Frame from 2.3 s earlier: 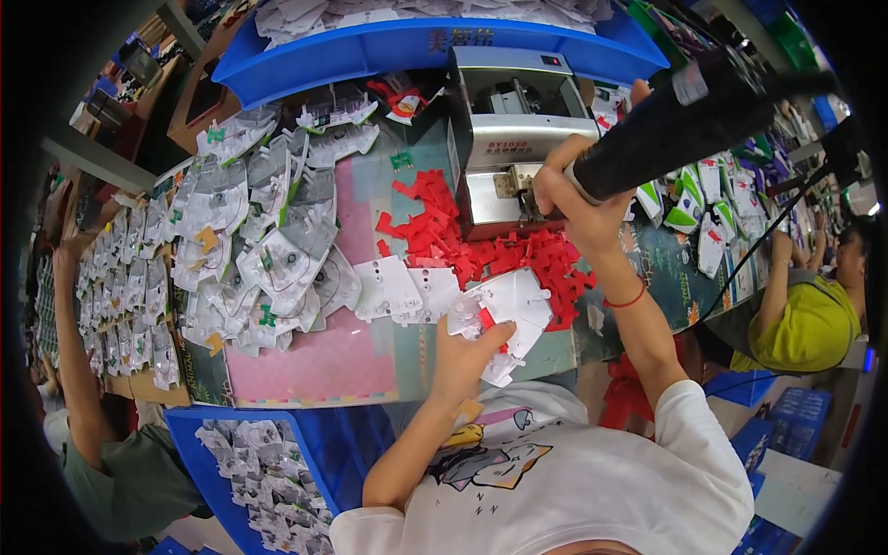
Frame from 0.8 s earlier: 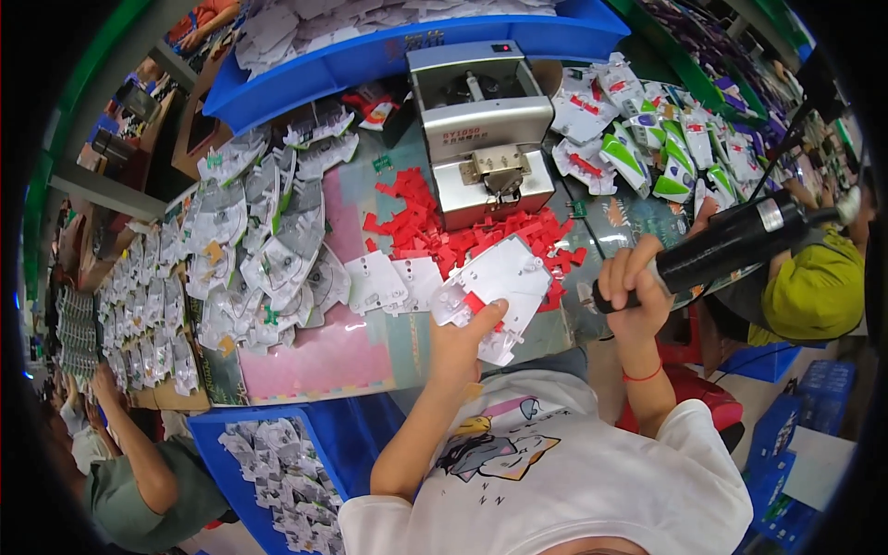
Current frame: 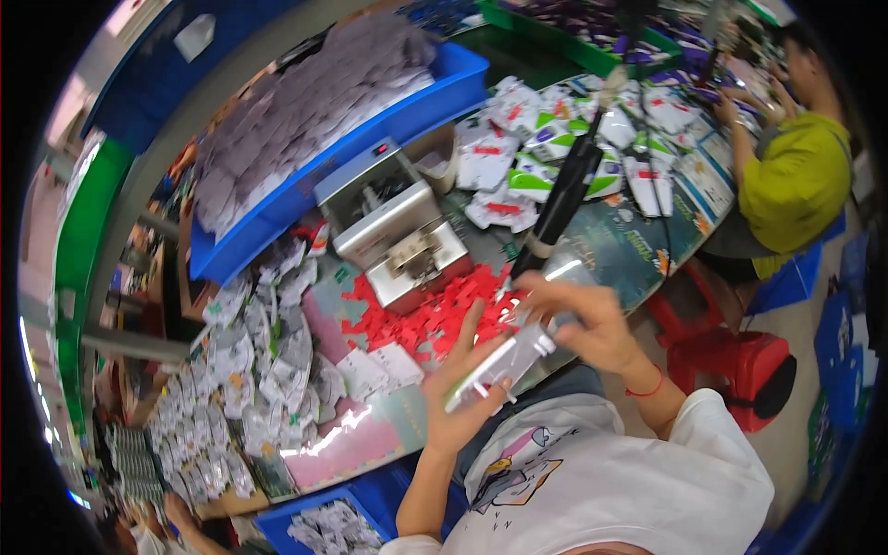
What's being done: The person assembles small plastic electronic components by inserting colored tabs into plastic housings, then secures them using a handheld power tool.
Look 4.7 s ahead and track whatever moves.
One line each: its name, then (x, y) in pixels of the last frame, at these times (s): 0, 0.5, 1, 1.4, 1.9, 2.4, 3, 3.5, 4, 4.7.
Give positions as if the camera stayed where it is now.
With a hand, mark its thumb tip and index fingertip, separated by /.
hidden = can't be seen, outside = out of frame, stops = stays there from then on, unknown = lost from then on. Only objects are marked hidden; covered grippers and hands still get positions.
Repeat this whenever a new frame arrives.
white plastic housing with red tabs and cover: (499, 368) (723, 149) hidden hidden hidden hidden hidden hidden hidden hidden
white plastic housing with wired circuit board: (285, 376) (285, 376) (285, 376) (285, 376) (285, 376) (251, 374) (328, 403) (393, 374) (402, 382) (414, 384)
left hand: (507, 387)/(500, 337) (509, 402)/(502, 343) (503, 402)/(496, 359) (494, 404)/(491, 361) (382, 421)/(393, 402) (370, 429)/(380, 411) (360, 428)/(345, 398) (450, 393)/(426, 371) (456, 397)/(428, 385) (448, 413)/(434, 400)
right hand: (549, 333)/(529, 295) (743, 165)/(728, 155) (663, 99)/(659, 93) (693, 125)/(689, 100) (341, 372)/(311, 387) (292, 395)/(284, 394) (383, 400)/(362, 405) (438, 402)/(409, 391) (408, 403)/(395, 390) (477, 472)/(477, 453)

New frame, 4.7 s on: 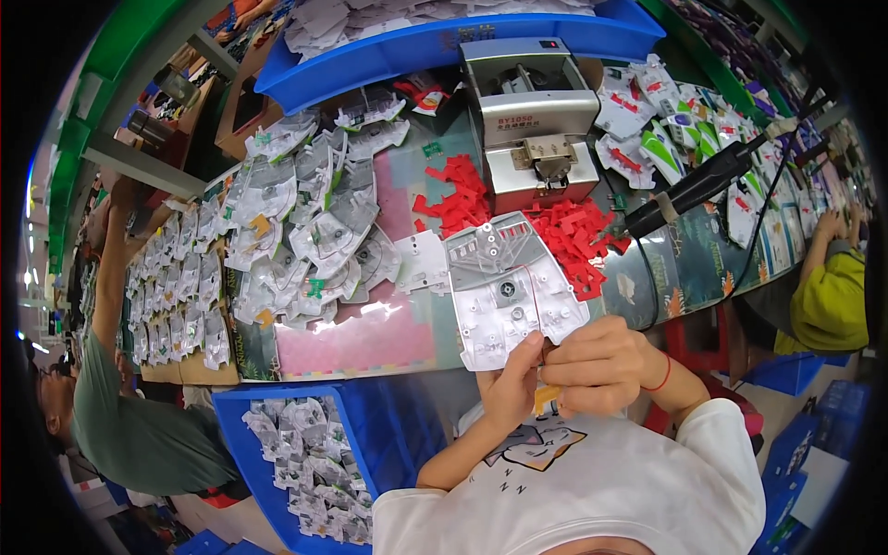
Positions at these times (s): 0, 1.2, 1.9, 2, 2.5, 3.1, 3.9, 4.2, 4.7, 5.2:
white plastic housing with wired circuit board: (511, 291) (488, 292) (511, 290) (505, 294) (500, 304) (494, 310) (509, 386) (513, 388) (519, 389) (518, 374)
red plastic tab: hidden hidden (578, 290) (554, 297) (527, 307) (513, 315) (508, 403) (513, 404) (519, 403) (516, 389)
left hand: (530, 339)/(517, 318) (499, 333)/(478, 296) (530, 331)/(495, 306) (533, 331)/(499, 306) (530, 339)/(506, 315) (510, 342)/(489, 321) (490, 400)/(489, 364) (495, 403)/(499, 365) (500, 401)/(504, 362) (499, 383)/(509, 342)
right hand: (551, 415)/(567, 392) (613, 313)/(603, 301) (592, 317)/(590, 299) (586, 323)/(578, 302) (563, 344)/(554, 320) (546, 356)/(534, 336) (536, 276)/(531, 269) (515, 288)/(516, 282) (517, 245)/(520, 238) (542, 304)/(528, 291)

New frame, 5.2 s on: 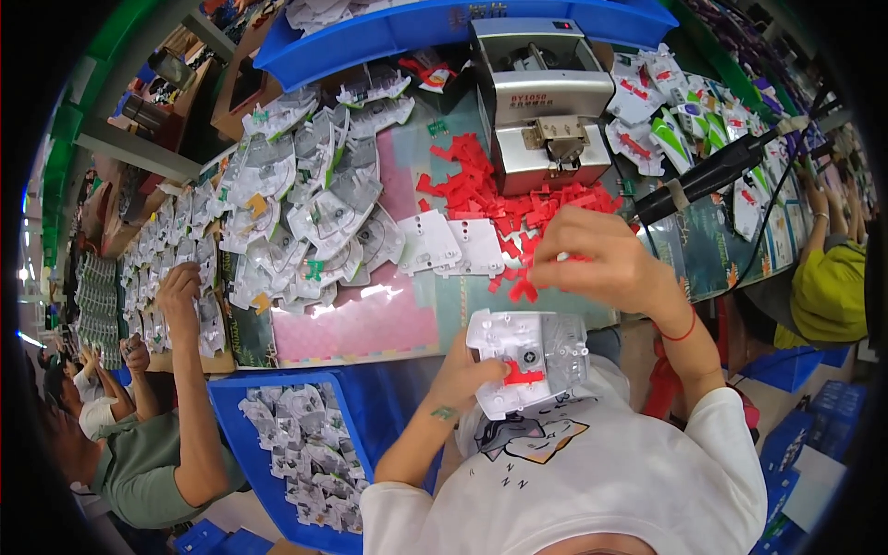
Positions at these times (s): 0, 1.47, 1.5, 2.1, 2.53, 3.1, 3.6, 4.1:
white plastic housing with wired circuit board: (529, 361) (540, 366) (540, 367) (536, 349) (541, 323) (561, 316) (580, 310) (583, 309)
red plastic tab: (523, 376) (535, 384) (535, 385) (533, 365) (540, 337) (560, 334) (585, 329) (585, 329)
red plastic tab: (523, 287) (531, 348) (532, 349) (526, 330) (535, 300) (548, 300) (569, 290) (573, 290)
flat white cover plate: (476, 247) (476, 247) (472, 247) (501, 217) (598, 291) (599, 302) (614, 291) (616, 292)
left hand: (506, 370)/(516, 326) (519, 369)/(529, 334) (519, 369)/(530, 335) (515, 354)/(523, 322) (529, 327)/(535, 291) (549, 324)/(553, 282) (566, 314)/(573, 282) (568, 313)/(575, 287)
right hand: (554, 287)/(541, 273) (499, 257)/(497, 243) (493, 242)/(492, 227) (544, 212)/(546, 212) (631, 255)/(624, 248) (638, 257)/(628, 252) (644, 287)/(641, 272) (649, 294)/(645, 279)

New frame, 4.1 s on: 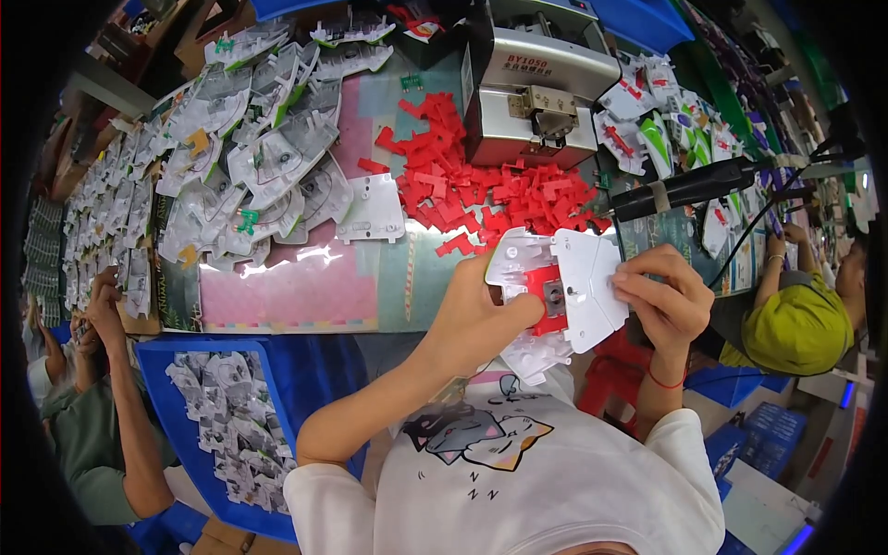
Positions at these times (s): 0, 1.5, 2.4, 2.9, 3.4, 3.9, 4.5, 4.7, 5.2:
black electric screwdriver: (687, 187) (687, 187) (700, 168) (728, 102) (733, 135) (753, 221) (769, 173) (706, 100) (735, 140)
white plastic housing with wired circuit board: (549, 301) (520, 294) (492, 282) (478, 250) (479, 243) (494, 263) (497, 250) (499, 256) (514, 272)
red plastic tab: (541, 277) (502, 291) (471, 279) (460, 251) (464, 245) (479, 254) (480, 244) (483, 248) (501, 258)
flat white cover plate: (590, 287) (547, 282) (515, 273) (500, 237) (502, 229) (520, 252) (521, 236) (522, 243) (539, 262)
left hand: (533, 303)/(543, 275) (525, 314)/(516, 268) (501, 295)/(485, 255) (488, 260)/(468, 227) (490, 253)/(468, 223) (510, 273)/(497, 231) (511, 258)/(500, 224) (509, 264)/(499, 231) (527, 278)/(518, 246)
right hand: (621, 294)/(622, 278) (537, 346)/(550, 254) (640, 171)/(645, 164) (588, 92)/(595, 89) (585, 164)/(591, 166) (608, 271)/(676, 146) (628, 151)/(633, 142) (574, 97)/(580, 109) (608, 198)/(601, 193)

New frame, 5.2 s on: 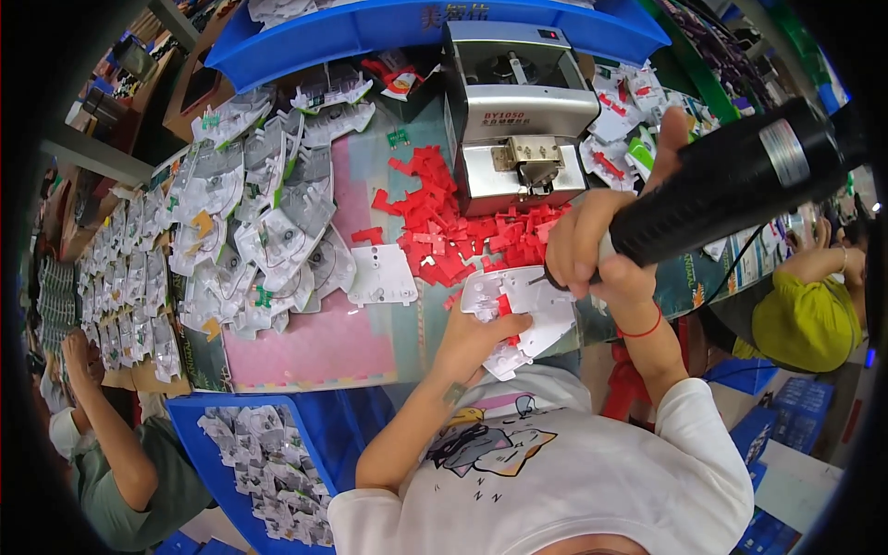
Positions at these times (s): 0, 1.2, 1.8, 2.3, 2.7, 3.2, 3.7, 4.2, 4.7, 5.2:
black electric screwdriver: (715, 187) (688, 125) (740, 168) (680, 130) (703, 250) (714, 330) (675, 221) (678, 194) stops
white plastic housing with wired circuit board: (518, 316) (501, 293) (494, 292) (491, 286) (495, 292) (506, 301) (510, 305) (563, 327) (770, 266) hidden
red plastic tab: (504, 305) (487, 291) (479, 289) (474, 285) (483, 288) (492, 294) (486, 313) hidden hidden hidden
flat white cover plate: (540, 305) (521, 279) (513, 277) (509, 272) (515, 272) (527, 283) (533, 295) hidden hidden hidden
left hand: (530, 322)/(520, 290) (512, 306)/(495, 273) (506, 297)/(495, 271) (502, 295)/(489, 269) (512, 298)/(500, 268) (521, 309)/(510, 280) (517, 323)/(500, 279) (563, 347)/(585, 296) (566, 363)/(582, 292) (555, 362)/(554, 302)
right hand: (590, 263)/(585, 254) (569, 150)/(572, 155) (590, 177)/(589, 178) (557, 197)/(561, 199) (574, 339)/(570, 306) (572, 376)/(683, 262) (641, 238)/(659, 202) (654, 305)/(667, 243) (786, 276)/(780, 253) (755, 183)/(755, 179)

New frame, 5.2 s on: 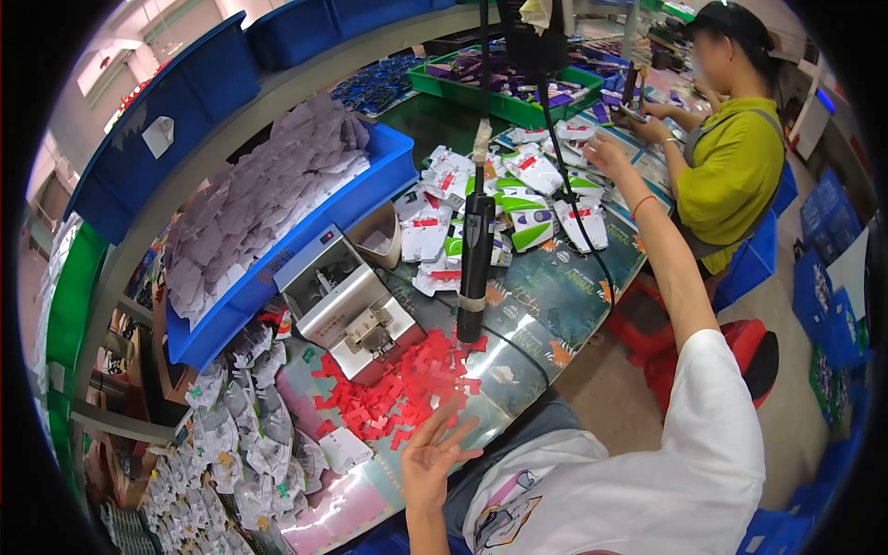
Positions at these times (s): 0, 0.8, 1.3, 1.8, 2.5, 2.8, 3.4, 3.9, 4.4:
white plastic housing with wired circuit board: (270, 455) (270, 455) (267, 454) (310, 464) (406, 437) (414, 439) (401, 441) (407, 443) (392, 449)
left hand: (460, 449)/(445, 408) (356, 484)/(352, 467) (286, 488)/(281, 484) (325, 514)/(322, 510) (423, 480)/(399, 449) (458, 471)/(436, 435) (462, 463)/(441, 452) (444, 464)/(422, 450) (423, 469)/(410, 451)
right hand: (589, 142)/(590, 136) (429, 364)/(407, 374) (424, 398)/(395, 407) (400, 404)/(366, 383) (419, 413)/(382, 380) (412, 406)/(374, 382) (433, 481)/(420, 472) (470, 508)/(467, 497) (484, 427)/(476, 421)

